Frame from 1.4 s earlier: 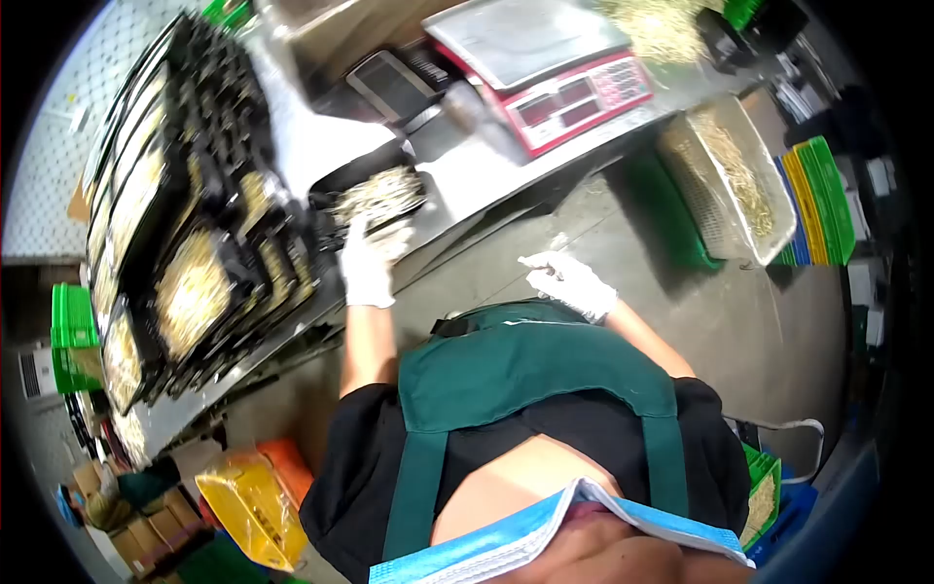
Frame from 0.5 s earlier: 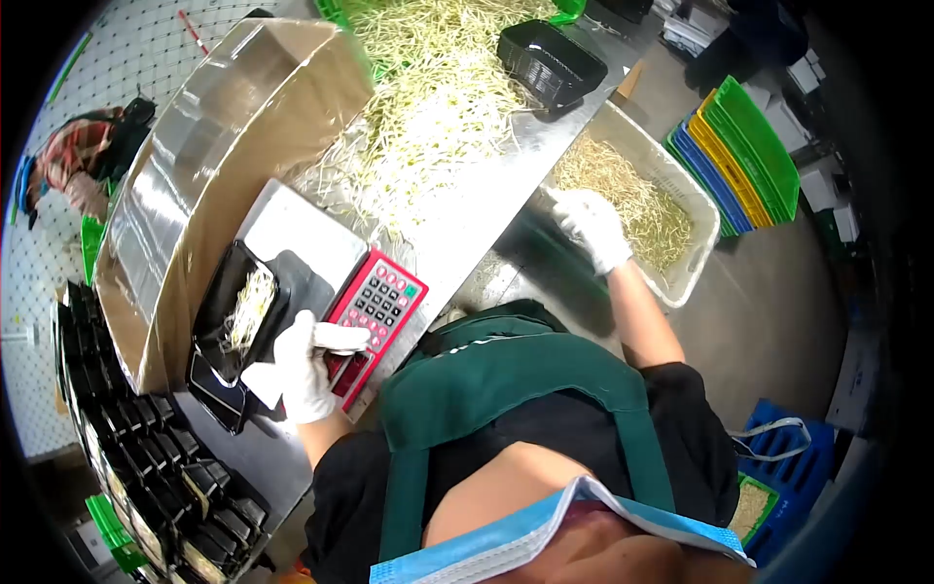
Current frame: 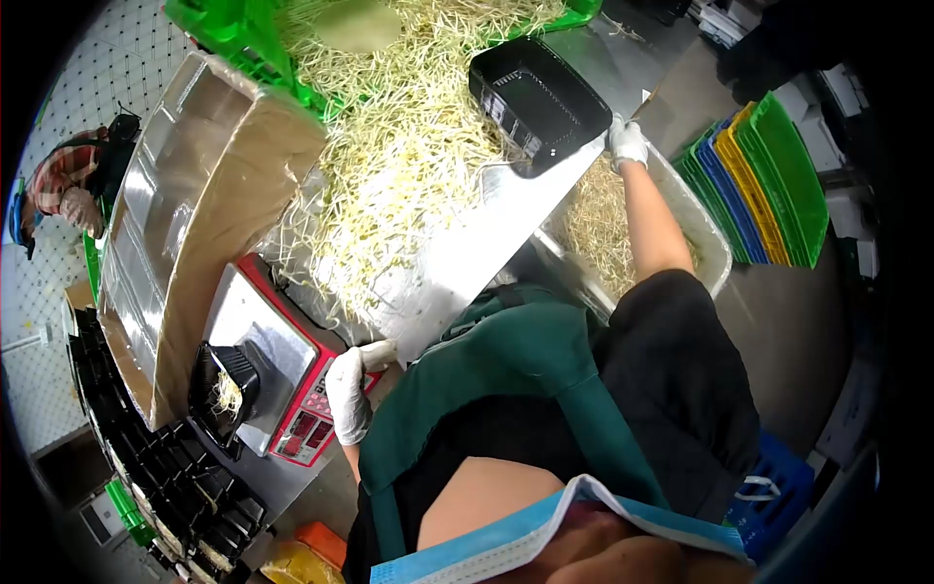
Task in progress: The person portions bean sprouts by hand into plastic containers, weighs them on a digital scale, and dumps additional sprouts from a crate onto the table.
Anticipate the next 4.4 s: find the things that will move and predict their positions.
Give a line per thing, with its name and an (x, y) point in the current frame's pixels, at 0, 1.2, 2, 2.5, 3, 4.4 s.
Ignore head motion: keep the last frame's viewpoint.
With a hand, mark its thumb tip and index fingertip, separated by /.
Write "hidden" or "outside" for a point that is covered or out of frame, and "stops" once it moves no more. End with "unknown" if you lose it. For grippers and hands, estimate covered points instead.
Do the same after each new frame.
stack of empty black plastic trays: (539, 105) (582, 86) (504, 80) stops
green plastic crate of sprouts: (372, 29) (372, 29) outside outside outside outside
loose pile of bean sprouts: (391, 190) (391, 190) (391, 190) (391, 190) (406, 166) (391, 184)
left hand: (356, 352)/(383, 345) (400, 267)/(353, 243) (374, 282)/(345, 268) (371, 273)/(346, 258) (368, 149)/(332, 137) (373, 226)/(326, 212)
right hand: (610, 113)/(626, 124) (574, 114)/(583, 90) outside unknown

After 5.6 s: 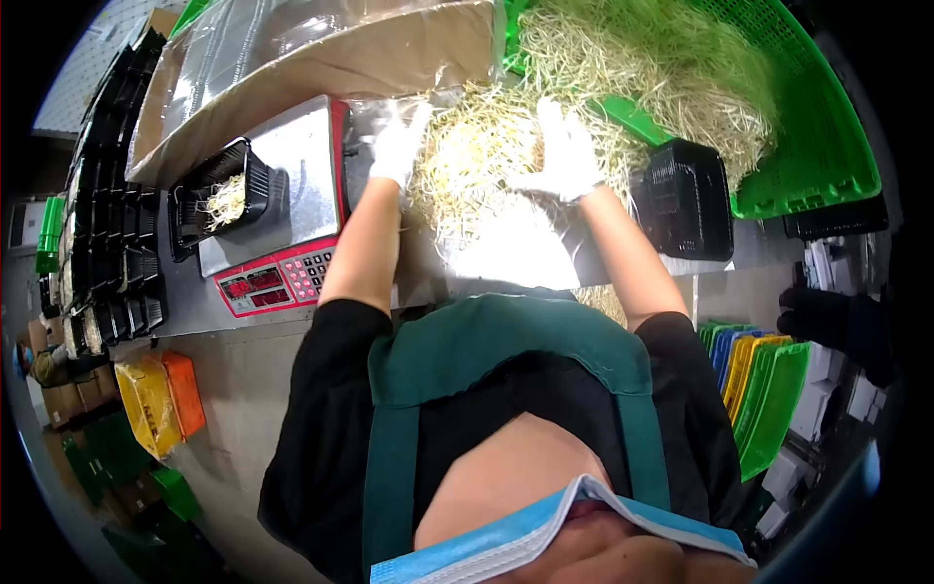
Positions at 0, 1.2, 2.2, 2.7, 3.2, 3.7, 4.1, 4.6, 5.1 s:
loose pile of bean sprouts: (482, 158) (502, 159) (494, 156) (501, 157) (504, 153) (489, 163) (488, 155) (481, 153) (503, 155)
left hand: (430, 109)/(386, 101) (415, 189)/(364, 165) (463, 248)/(444, 186) (494, 219)/(471, 142) (465, 171)/(469, 124) (454, 238)/(433, 168) (439, 229)/(383, 184) (468, 258)/(425, 199) (289, 238)/(256, 211)
right hand: (511, 180)/(547, 102) (584, 147)/(630, 121) (475, 167)/(497, 115) (505, 206)/(508, 146) (551, 174)/(526, 121) (520, 175)/(536, 105) (459, 218)/(479, 132) (520, 155)/(529, 84) (496, 194)/(501, 119)

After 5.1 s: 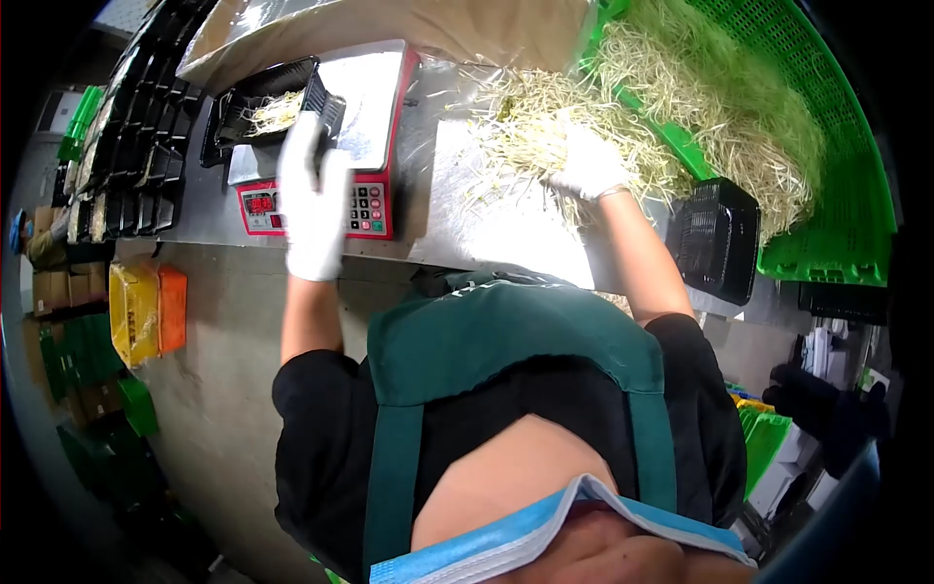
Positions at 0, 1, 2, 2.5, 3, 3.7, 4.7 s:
black plastic tray of bean sprouts: (271, 107) (390, 106) (358, 111) (332, 110) (319, 112) stops
loose pile of bean sprouts: (562, 143) (406, 125) stops
left hand: (337, 156)/(312, 120) (376, 118)/(367, 63) (366, 124)/(353, 79) (296, 98)/(289, 66) (352, 117)/(339, 66) (257, 117)/(252, 78) (275, 138)/(271, 108)
right hand: (544, 179)/(566, 111) (454, 70)/(415, 21) (413, 110)/(385, 75) (363, 28)/(380, 14) (371, 125)/(355, 62) (770, 197)/(777, 191) (405, 67)/(426, 31)

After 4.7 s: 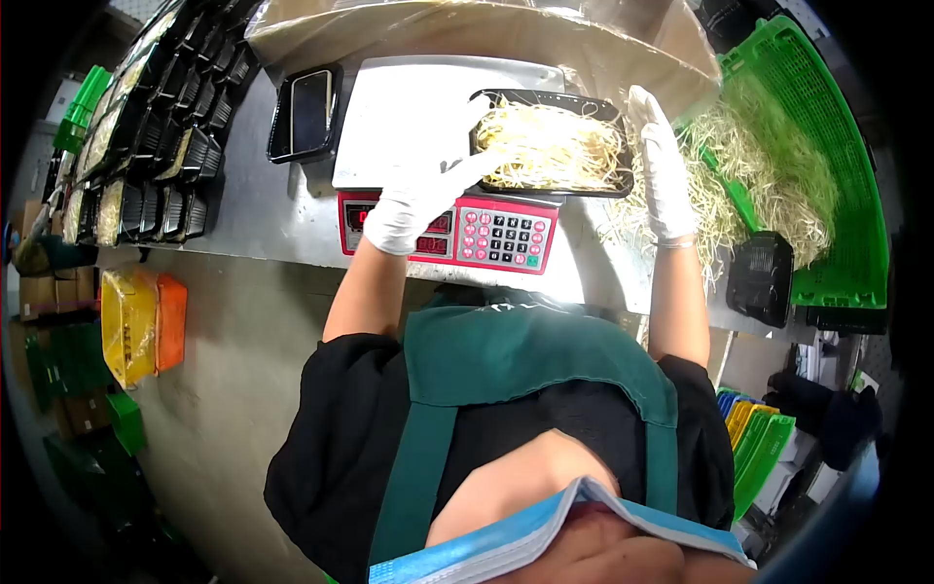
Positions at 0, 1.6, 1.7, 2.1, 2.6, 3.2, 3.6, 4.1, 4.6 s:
stack of empty black plastic trays: (760, 277) (760, 277) (760, 277) (760, 277) (760, 277) (760, 277) (760, 277) (760, 277) (812, 289)
loose pile of bean sprouts: (689, 207) (685, 196) (700, 199) (688, 213) (679, 231) (674, 227) stops
left hand: (493, 149)/(486, 109) (594, 132)/(615, 123) (643, 154)/(632, 133) (664, 166)/(660, 150) (671, 173)/(669, 153) (640, 167)/(640, 152) (640, 161)/(638, 141) (701, 224)/(702, 221) (713, 204)/(708, 170)
right hand: (639, 124)/(643, 90) (714, 212)/(714, 206) (736, 219)/(741, 212) (698, 191)/(692, 178) (698, 186)/(690, 176) (681, 205)/(675, 159) (706, 210)/(697, 192) (711, 179)/(716, 195) (776, 263)/(787, 253)

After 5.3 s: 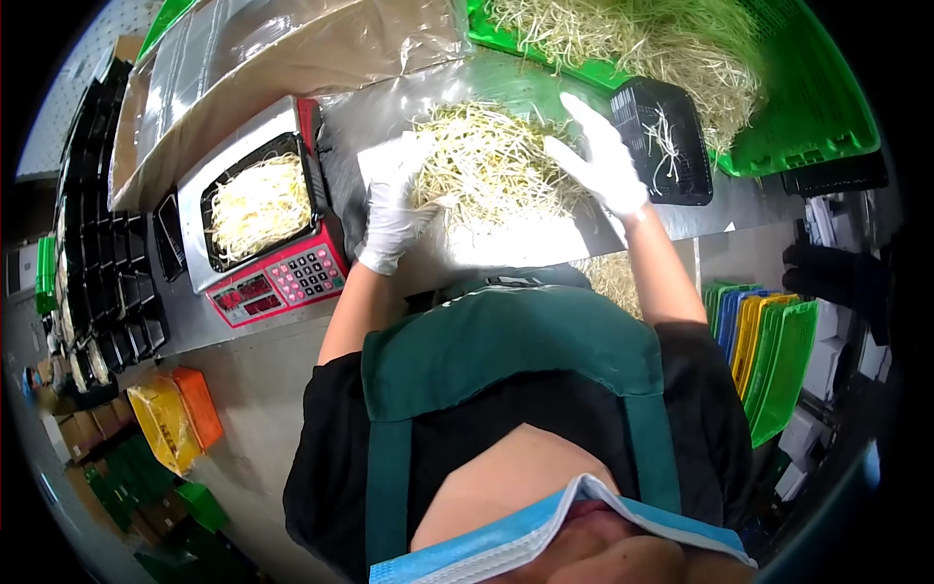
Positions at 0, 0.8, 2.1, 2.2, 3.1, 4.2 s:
green plastic crate of sprouts: (676, 58) (638, 41) (676, 55) stops
left hand: (450, 198)/(438, 152) (441, 200)/(426, 149) (424, 210)/(388, 164) (429, 208)/(390, 162) (438, 185)/(401, 135) (445, 200)/(422, 156)
right hand: (552, 146)/(569, 103) (703, 159)/(706, 172) (699, 189)/(702, 199) (693, 196)/(704, 198) (667, 131)/(676, 113) (546, 193)/(535, 146)

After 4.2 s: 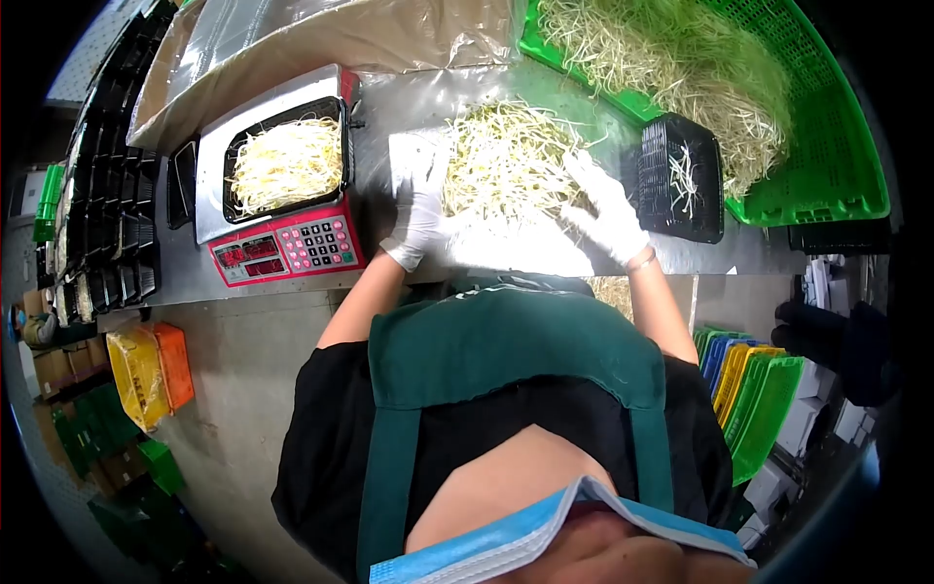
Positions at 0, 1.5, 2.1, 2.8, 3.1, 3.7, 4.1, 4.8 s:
loose pile of bean sprouts: (511, 164) (516, 170) (516, 169) (526, 165) (525, 169) (506, 188) (521, 175) (512, 182)
left hand: (470, 195)/(458, 148) (459, 195)/(449, 157) (507, 194)/(504, 161) (505, 170)/(519, 128) (485, 171)/(497, 124) (469, 240)/(490, 189) (508, 193)/(523, 151) (471, 253)/(478, 198)
right hand: (568, 207)/(566, 160) (573, 216)/(595, 160) (521, 165)/(516, 133) (580, 189)/(572, 144) (556, 229)/(583, 164) (541, 197)/(542, 135) (528, 205)/(538, 147) (546, 218)/(559, 147)

